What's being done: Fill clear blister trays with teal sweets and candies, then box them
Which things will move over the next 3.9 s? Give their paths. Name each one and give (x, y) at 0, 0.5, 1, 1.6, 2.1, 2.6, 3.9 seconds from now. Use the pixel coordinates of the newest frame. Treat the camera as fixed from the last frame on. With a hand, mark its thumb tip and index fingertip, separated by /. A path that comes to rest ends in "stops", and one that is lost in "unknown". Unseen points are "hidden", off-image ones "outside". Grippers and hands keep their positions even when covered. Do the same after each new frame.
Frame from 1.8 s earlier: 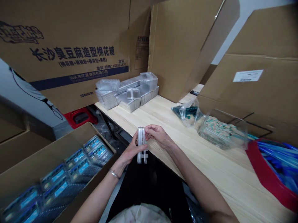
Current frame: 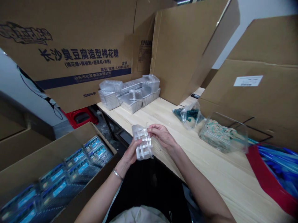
stack of clear blister trays: (142, 142) (120, 146) (125, 145) (128, 140) (137, 144) (141, 146) (143, 148)
clear blister tray: (148, 141) (150, 133) (149, 121) (150, 115) stops
left hand: (141, 139)/(143, 135) (120, 143)/(122, 140) (125, 142)/(127, 139) (128, 138)/(130, 134) (142, 142)/(135, 130) (146, 145)/(140, 131) (148, 148)/(144, 133)
right hand: (150, 129)/(149, 129) (139, 134)/(135, 134) (146, 127)/(149, 124) (135, 123)/(135, 124) (138, 133)/(139, 136) (144, 135)/(144, 137) (148, 132)/(147, 134)

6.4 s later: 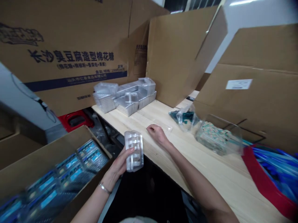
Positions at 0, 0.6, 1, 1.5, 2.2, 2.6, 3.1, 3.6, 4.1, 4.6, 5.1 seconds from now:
stack of clear blister trays: (134, 151) (138, 152) (140, 152) (138, 151) (140, 155) (140, 155) (133, 157) (122, 161) (128, 158) (134, 155) (143, 162)
clear blister tray: hidden hidden hidden (147, 158) (147, 159) (142, 157) (152, 136) (155, 143) (154, 135) (151, 136) (151, 136)
left hand: (134, 149)/(135, 144) (143, 150)/(140, 137) (142, 150)/(142, 139) (141, 147)/(142, 142) (137, 148)/(142, 148) (138, 146)/(139, 141) (127, 148)/(131, 147) (117, 152)/(121, 150) (123, 149)/(127, 147) (124, 143)/(133, 142) (140, 150)/(146, 147)
right hand: (147, 130)/(147, 132) (142, 138)/(142, 140) (145, 137)/(146, 139) (143, 139)/(143, 140) (139, 141)/(138, 140) (138, 142)/(138, 142) (161, 130)/(161, 133) (143, 142)/(141, 142) (147, 137)/(147, 131) (145, 136)/(145, 133) (141, 150)/(143, 150)

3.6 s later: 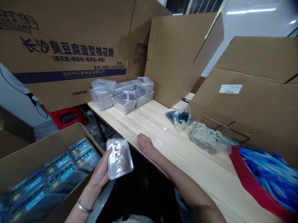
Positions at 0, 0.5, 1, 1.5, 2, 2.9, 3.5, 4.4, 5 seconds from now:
stack of clear blister trays: (120, 159) (126, 156) (132, 153) (141, 159) (146, 163) (138, 166) (144, 168) (140, 169) (145, 168)
clear blister tray: (153, 141) (151, 134) (149, 135) stops
clear blister tray: hidden hidden hidden hidden hidden (177, 145) (172, 136) (175, 139) (175, 139)
clear blister tray: hidden hidden hidden hidden hidden hidden hidden (175, 168) (173, 157)
left hand: (115, 150)/(118, 147) (120, 146)/(125, 144) (123, 141)/(131, 139) (139, 147)/(145, 145) (148, 154)/(149, 146) (135, 155)/(137, 149) (139, 155)/(141, 150) (138, 157)/(140, 151) (138, 155)/(144, 151)
right hand: (141, 140)/(138, 140) (145, 136)/(145, 130) (143, 135)/(143, 132) (140, 148)/(141, 148) (147, 153)/(147, 154) (184, 148)/(182, 148) (165, 144)/(162, 144) (177, 162)/(176, 163) (153, 154)/(151, 154)

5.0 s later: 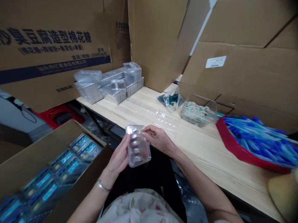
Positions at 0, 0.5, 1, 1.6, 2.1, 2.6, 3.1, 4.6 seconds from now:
stack of clear blister trays: (138, 146) (143, 149) (145, 152) (143, 153) (140, 154) (147, 156) stops
clear blister tray: hidden hidden hidden (147, 152) (183, 146) (189, 131) stops
left hand: (130, 136)/(136, 132) (140, 138)/(145, 133) (144, 141)/(148, 135) (144, 142)/(147, 135) (137, 143)/(139, 138) (142, 145)/(143, 139) (149, 144)/(153, 139) (146, 144)/(152, 141)
right hand: (143, 133)/(142, 134) (140, 137)/(142, 139) (144, 139)/(145, 141) (144, 139)/(146, 142) (194, 138)/(195, 140) (186, 135)/(182, 135) (149, 143)/(150, 145) (151, 142)/(152, 144)

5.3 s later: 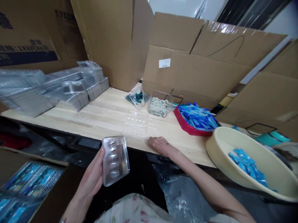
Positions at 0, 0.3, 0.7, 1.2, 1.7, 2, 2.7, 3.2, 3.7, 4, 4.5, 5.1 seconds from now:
stack of clear blister trays: (115, 160) (124, 157) (120, 159) (121, 161) (121, 162) (126, 163) (113, 160) (109, 163) (111, 165) (99, 162) (79, 142) (62, 124)
clear blister tray: hidden hidden hidden (118, 165) (197, 158) (184, 136) (169, 148) (169, 148) (169, 148) (169, 148) hidden hidden
clear blister tray: hidden hidden hidden hidden hidden hidden hidden hidden (109, 165) (108, 136) (106, 95) (92, 97)
left hand: (107, 150)/(111, 145) (117, 146)/(123, 140) (120, 148)/(123, 139) (118, 148)/(123, 140) (116, 150)/(119, 144) (122, 150)/(126, 146) (113, 150)/(115, 138) (106, 151)/(112, 140) (104, 152)/(110, 142) (87, 152)/(95, 145) unknown
right hand: (155, 142)/(151, 146) (131, 145)/(129, 144) (118, 145)/(121, 147) (119, 145)/(122, 148) (191, 143)/(191, 145) (179, 134)/(178, 136) (111, 145)/(114, 146) (107, 145)/(110, 147) (104, 147)/(107, 149) (113, 126)/(115, 128) (107, 94)/(106, 95) (85, 107)/(87, 108)

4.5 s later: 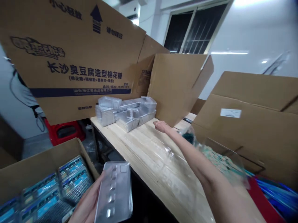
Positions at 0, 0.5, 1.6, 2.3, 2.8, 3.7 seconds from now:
stack of clear blister trays: (129, 171) (121, 143) (134, 112) (132, 110) (129, 111) (129, 115)
clear blister tray: (156, 127) (148, 127) hidden hidden hidden hidden
right hand: (157, 126)/(155, 127) (141, 135)/(139, 134) (139, 113)/(139, 113) (131, 113)/(132, 110) (134, 116)/(131, 113) (133, 119)/(132, 113)

